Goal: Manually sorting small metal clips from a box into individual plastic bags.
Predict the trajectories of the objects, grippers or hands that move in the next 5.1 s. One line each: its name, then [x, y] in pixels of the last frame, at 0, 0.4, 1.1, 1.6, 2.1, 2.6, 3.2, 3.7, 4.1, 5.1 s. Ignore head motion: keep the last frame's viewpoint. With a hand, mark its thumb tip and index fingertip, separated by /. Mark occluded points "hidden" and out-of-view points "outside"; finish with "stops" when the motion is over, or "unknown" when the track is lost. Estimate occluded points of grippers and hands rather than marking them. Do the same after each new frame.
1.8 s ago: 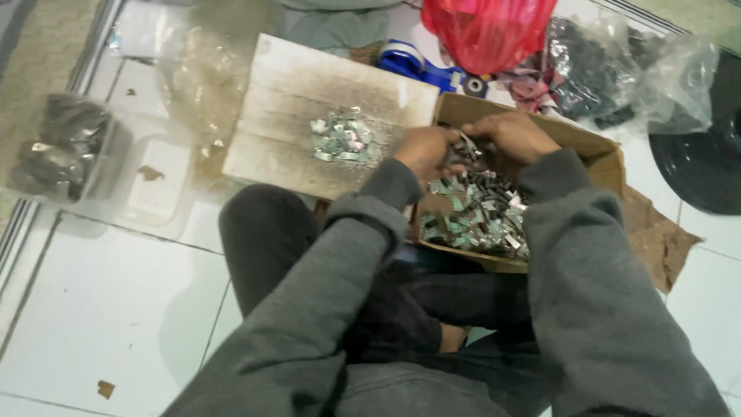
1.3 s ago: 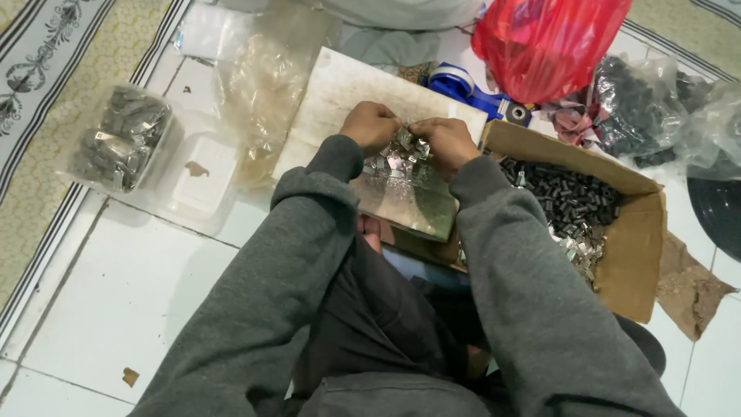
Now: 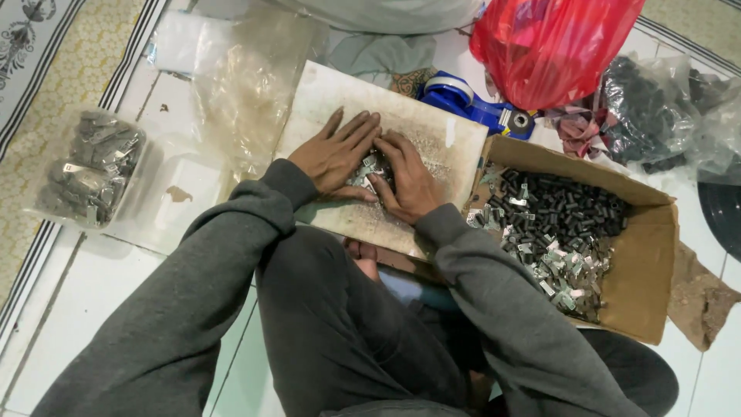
pile of small metal clips: [372, 169] [386, 165] [374, 162] stops
handful of metal clips: hidden hidden hidden hidden hidden [574, 292] [580, 287] [568, 285] [563, 252] [412, 157]
left hand: [376, 204]/[382, 128] [381, 174]/[377, 121] [554, 281]/[545, 277] [571, 292]/[558, 284] [579, 273]/[559, 276] [558, 264]/[544, 274] [578, 274]/[558, 265] [547, 289]/[550, 268] [538, 232]/[541, 223] [407, 129]/[400, 131]
right hand: [371, 176]/[373, 139] [428, 144]/[411, 132] [585, 270]/[592, 258] [576, 291]/[588, 265] [582, 300]/[579, 290] [583, 289]/[578, 279] [595, 272]/[585, 270] [581, 281]/[580, 277] [574, 253]/[572, 245] [422, 163]/[413, 141]

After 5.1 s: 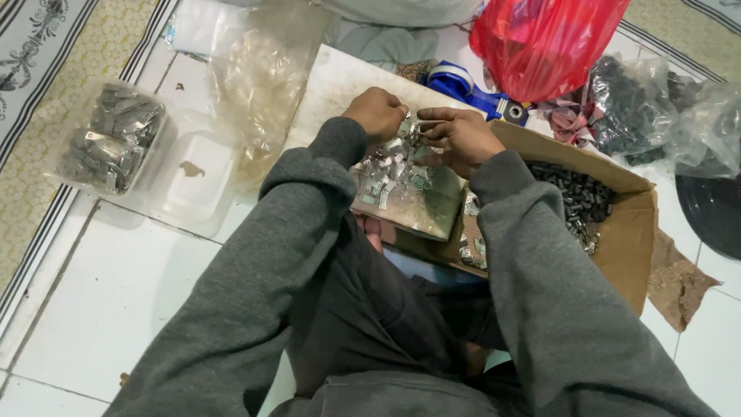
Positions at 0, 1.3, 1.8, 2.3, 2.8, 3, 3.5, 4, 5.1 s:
pile of small metal clips: [388, 176] [386, 136] [385, 142] [382, 147] [384, 144] [387, 143] [384, 150] stops
left hand: [409, 107]/[402, 111] [381, 180]/[397, 89] [386, 168]/[397, 98] [382, 167]/[396, 107] [382, 166]/[394, 117] [383, 164]/[398, 124] [380, 177]/[397, 122] [360, 193]/[365, 106] [218, 91]/[216, 87]
right hand: [424, 136]/[415, 117] [377, 170]/[386, 104] [382, 177]/[382, 116] [381, 171]/[384, 130] [385, 167]/[385, 138] [389, 161]/[383, 138] [384, 166]/[385, 134] [449, 123]/[433, 115] [272, 130]/[271, 105]

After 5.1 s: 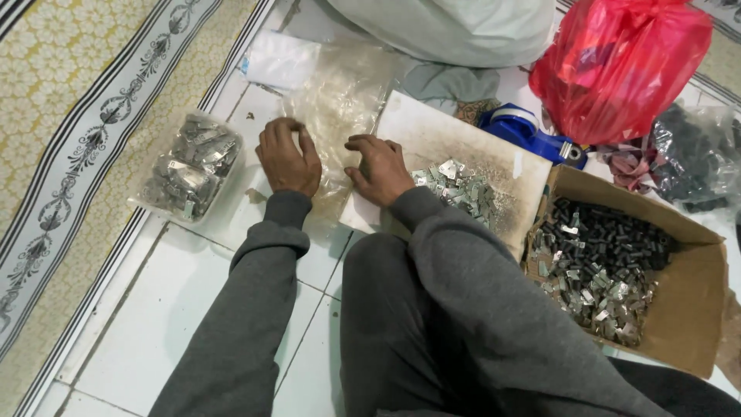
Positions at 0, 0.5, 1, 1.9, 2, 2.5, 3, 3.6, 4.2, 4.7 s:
clear plastic bag: [336, 127] [384, 175] [433, 151] [428, 143] [427, 160] [402, 183] [413, 155] [431, 204] [431, 204] [426, 200]
left hand: [301, 132]/[300, 128] [358, 143]/[367, 127] [418, 109]/[405, 105] [401, 116]/[401, 97] [408, 108]/[398, 107] [370, 100]/[367, 111] [375, 80]/[335, 72] [447, 209]/[437, 188] [439, 197]/[441, 190] [439, 195]/[446, 186]
right hand: [346, 169]/[347, 145] [398, 179]/[399, 162] [475, 223]/[474, 210] [494, 183]/[483, 183] [495, 187]/[491, 184] [451, 218]/[445, 213] [486, 186]/[487, 173] [449, 196]/[450, 184] [471, 200]/[468, 184] [453, 197]/[460, 187]

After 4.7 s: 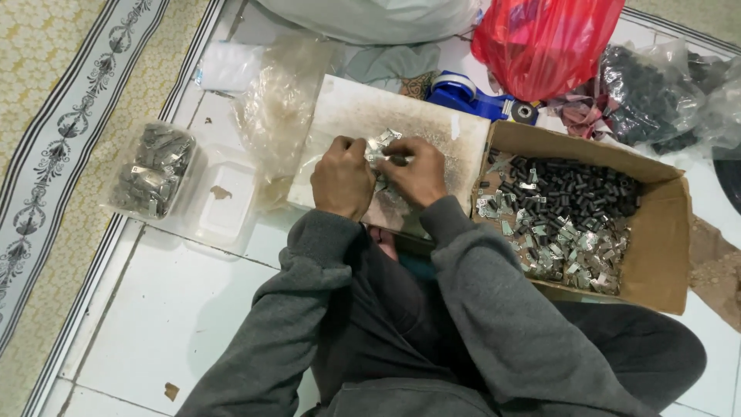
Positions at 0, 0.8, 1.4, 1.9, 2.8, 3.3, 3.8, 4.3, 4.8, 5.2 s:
pile of small metal clips: [382, 156] [389, 157] [397, 161] [397, 161] [397, 161] [397, 161] [397, 161] [390, 157] [401, 166] [401, 166]
clear plastic bag: [353, 168] [324, 157] [330, 165] [330, 168] [320, 181] [321, 183] [310, 183] stops
handful of metal clips: hidden hidden [448, 151] [465, 146] [406, 154] hidden hidden hidden hidden hidden
handful of metal clips: hidden hidden hidden hidden hidden hidden hidden hidden [429, 157] [451, 150]
left hand: [359, 160]/[365, 151] [381, 163]/[385, 137] [386, 163]/[395, 140] [393, 165]/[401, 141] [401, 168]/[402, 142] [392, 157]/[394, 137] [380, 162]/[377, 142] [377, 154]/[380, 140] [385, 158]/[390, 145] [390, 164]/[394, 144]
right hand: [379, 162]/[384, 152] [398, 153]/[402, 149] [474, 117]/[453, 141] [484, 114]/[472, 129] [440, 133]/[422, 150] [404, 152]/[410, 139] [422, 164]/[422, 127] [398, 163]/[404, 146] [440, 126]/[436, 145] [463, 117]/[459, 141]

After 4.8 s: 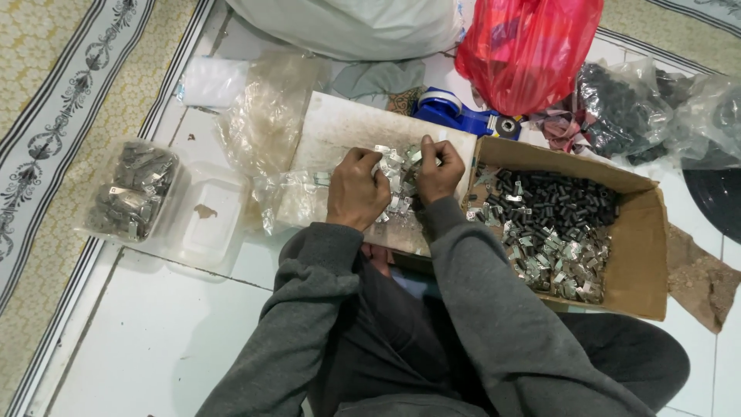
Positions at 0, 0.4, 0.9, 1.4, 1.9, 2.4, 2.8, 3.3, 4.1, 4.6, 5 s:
clear plastic bag: [303, 195] [303, 195] [304, 194] [306, 194] [305, 196] [305, 195] [306, 195] [305, 197] [308, 193] [305, 195] [322, 142]
handful of metal clips: [419, 169] [440, 162] [434, 154] [404, 161] [406, 161] [403, 163] [400, 166] hidden hidden hidden hidden
left hand: [376, 171]/[381, 158] [382, 177]/[385, 158] [382, 179]/[384, 157] [389, 182]/[391, 158] [390, 182]/[391, 156] [388, 183]/[390, 156] [389, 181]/[390, 156] [388, 181]/[389, 155] [388, 179]/[386, 155] [374, 169]/[381, 161] [314, 111]/[314, 97]
right hand: [429, 139]/[426, 157] [452, 131]/[448, 154] [448, 112]/[447, 137] [421, 115]/[425, 144] [414, 131]/[419, 148] [424, 140]/[415, 148] [416, 135]/[414, 146] [440, 132]/[414, 153] [443, 144]/[419, 155] [393, 161]/[397, 155] [361, 103]/[360, 92]

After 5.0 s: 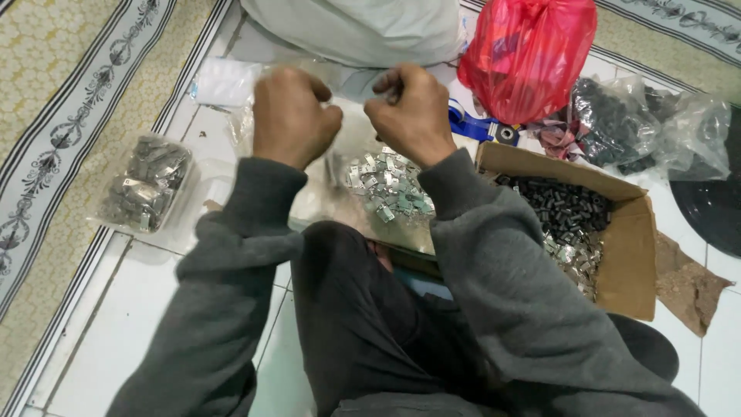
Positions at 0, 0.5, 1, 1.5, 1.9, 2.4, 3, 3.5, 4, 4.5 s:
pile of small metal clips: [389, 185] [389, 185] [407, 175] [423, 169] [435, 165] hidden hidden hidden hidden hidden
clear plastic bag: [338, 139] [327, 108] [355, 150] [358, 162] [366, 161] stops
handful of metal clips: hidden hidden hidden hidden hidden [453, 168] [474, 169] [458, 166] stops
left hand: [332, 110]/[332, 97] [286, 81]/[291, 97] [369, 130]/[386, 129] [425, 164]/[433, 151] [427, 162]/[432, 145] [431, 178]/[436, 154] [433, 181]/[441, 156] stops
right hand: [377, 103]/[376, 94] [356, 89]/[357, 76] [392, 193]/[422, 144] [393, 180]/[409, 170] [423, 161]/[435, 149] [470, 137]/[453, 166] [499, 127]/[487, 140] [490, 136]/[474, 154] [477, 139]/[472, 154] [485, 143]/[470, 155]

